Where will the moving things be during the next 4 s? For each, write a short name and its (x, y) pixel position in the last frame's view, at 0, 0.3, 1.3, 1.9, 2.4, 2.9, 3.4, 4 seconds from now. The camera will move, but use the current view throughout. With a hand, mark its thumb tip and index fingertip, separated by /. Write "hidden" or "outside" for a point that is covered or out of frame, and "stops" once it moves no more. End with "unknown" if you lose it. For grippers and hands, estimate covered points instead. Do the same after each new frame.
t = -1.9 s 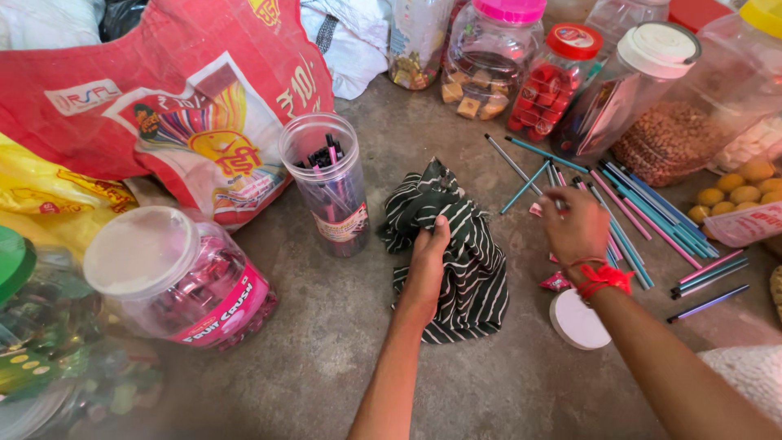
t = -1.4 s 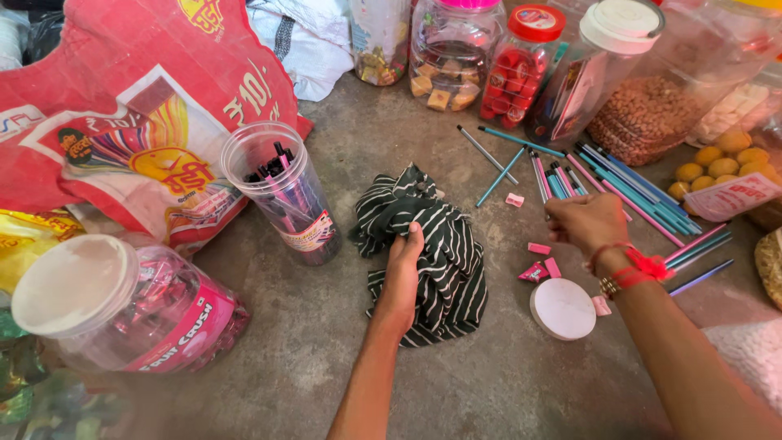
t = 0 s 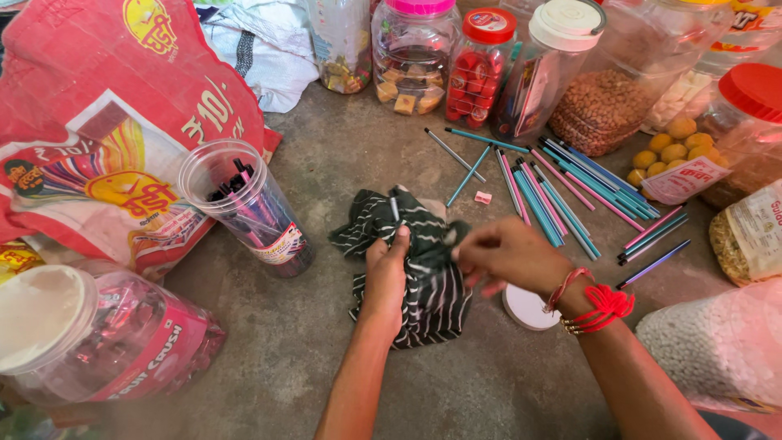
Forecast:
dark striped cloth: (409, 266) (415, 270) (413, 268) (399, 268) (364, 265) (366, 281) (364, 250) (385, 253)
gray-blue pen: (398, 222) (452, 234) (543, 182) (346, 84) (147, 126) hidden hidden hidden
left hand: (404, 228)/(412, 245) (452, 250)/(449, 263) (442, 245)/(433, 266) (391, 220)/(397, 231) (332, 209)/(356, 210) (346, 219)/(360, 195) (353, 214)/(377, 212) (358, 236)/(375, 237)
right hand: (459, 253)/(457, 261) (466, 215)/(461, 208) (613, 169)/(611, 161) (417, 38)/(441, 31) (119, 61)/(130, 33) (165, 155)/(167, 144) (483, 218)/(488, 192) (526, 216)/(535, 214)

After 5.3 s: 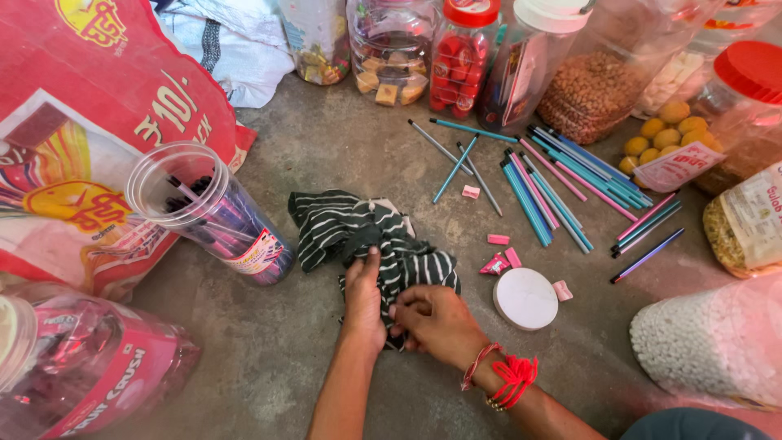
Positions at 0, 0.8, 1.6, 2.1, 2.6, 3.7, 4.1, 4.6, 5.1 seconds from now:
dark striped cloth: (376, 257) (378, 266) (393, 252) (398, 266) (391, 269) (373, 271) (358, 301) (365, 260) (366, 257)
pink pen: hidden (401, 290) (422, 256) (433, 221) (453, 237) (112, 75) hidden hidden hidden
left hand: (371, 248)/(384, 243) (364, 244)/(390, 240) (375, 227)/(405, 233) (423, 238)/(421, 267) (437, 259)/(426, 275) (389, 292)/(382, 279) (383, 296)/(375, 287) (377, 304)/(356, 276) (389, 298)/(378, 280)
right hand: (393, 307)/(393, 311) (402, 292)/(423, 325) (433, 291)/(452, 318) (462, 223)/(453, 215) (469, 214)/(474, 204) outside (50, 163)/(105, 142) (94, 246)/(156, 211) (159, 219)/(165, 210)

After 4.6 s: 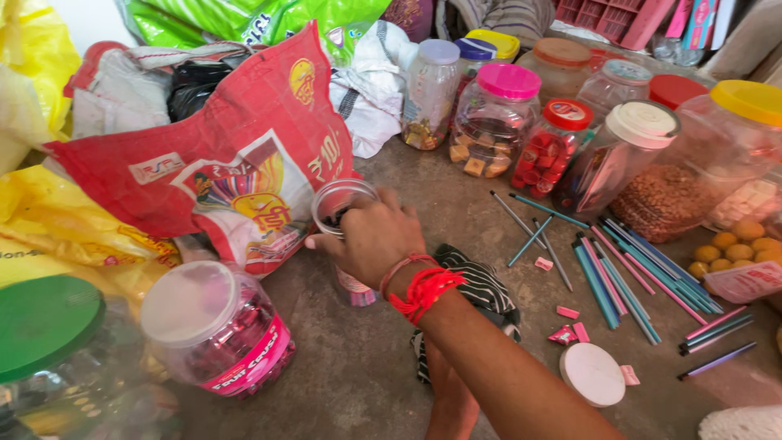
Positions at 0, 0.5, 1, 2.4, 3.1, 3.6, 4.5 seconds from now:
dark striped cloth: (470, 299) (467, 298) (465, 292) (467, 303) (467, 318) (466, 307) (462, 309)
gray pen: (553, 254) (553, 254) (553, 254) (553, 254) (530, 306) (495, 267) hidden
left hand: (480, 338)/(457, 312) (483, 337)/(476, 320) (486, 340)/(477, 324) (480, 329)/(472, 323) (458, 291)/(448, 300) (474, 285)/(481, 279) (462, 286)/(465, 279)
right hand: (314, 245)/(345, 228) (341, 235)/(345, 229) (331, 218)/(332, 213) (553, 256)/(564, 253) (541, 298)/(534, 290) (497, 316)/(487, 291) (493, 331)/(490, 311)

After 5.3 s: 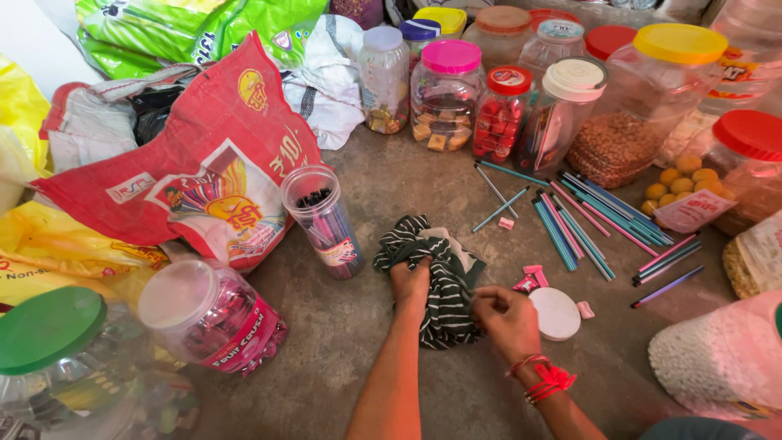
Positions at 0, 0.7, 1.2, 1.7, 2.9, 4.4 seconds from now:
gray pen: hidden hidden hidden hidden (596, 193) (491, 258)
left hand: (429, 254)/(427, 247) (430, 258)/(434, 253) (429, 256)/(431, 253) (431, 257)/(432, 254) (432, 260)/(430, 260) (471, 288)/(474, 293)
right hand: (477, 303)/(473, 295) (448, 304)/(450, 303) (472, 292)/(461, 293) (468, 300)/(469, 288) (584, 241)/(568, 245) (489, 248)/(485, 258)

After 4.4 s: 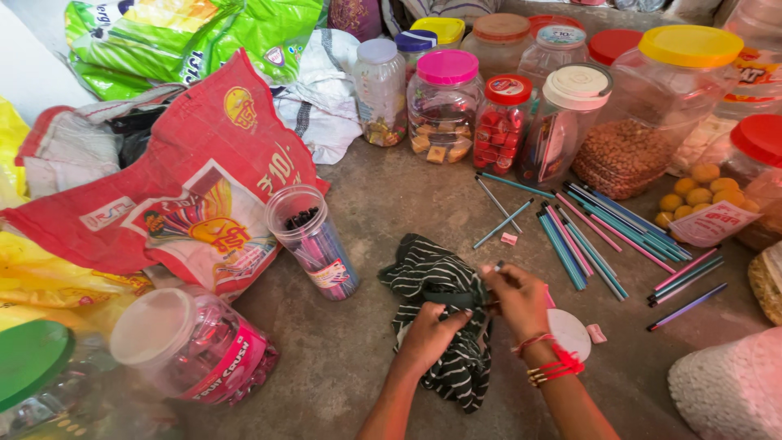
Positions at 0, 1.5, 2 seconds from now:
dark striped cloth: (440, 315) (443, 312) (469, 324)
left hand: (469, 313)/(472, 317) (429, 279)/(447, 288) (423, 312)/(425, 322)
right hand: (488, 269)/(484, 279) (475, 278)/(478, 269) (542, 267)/(534, 274)

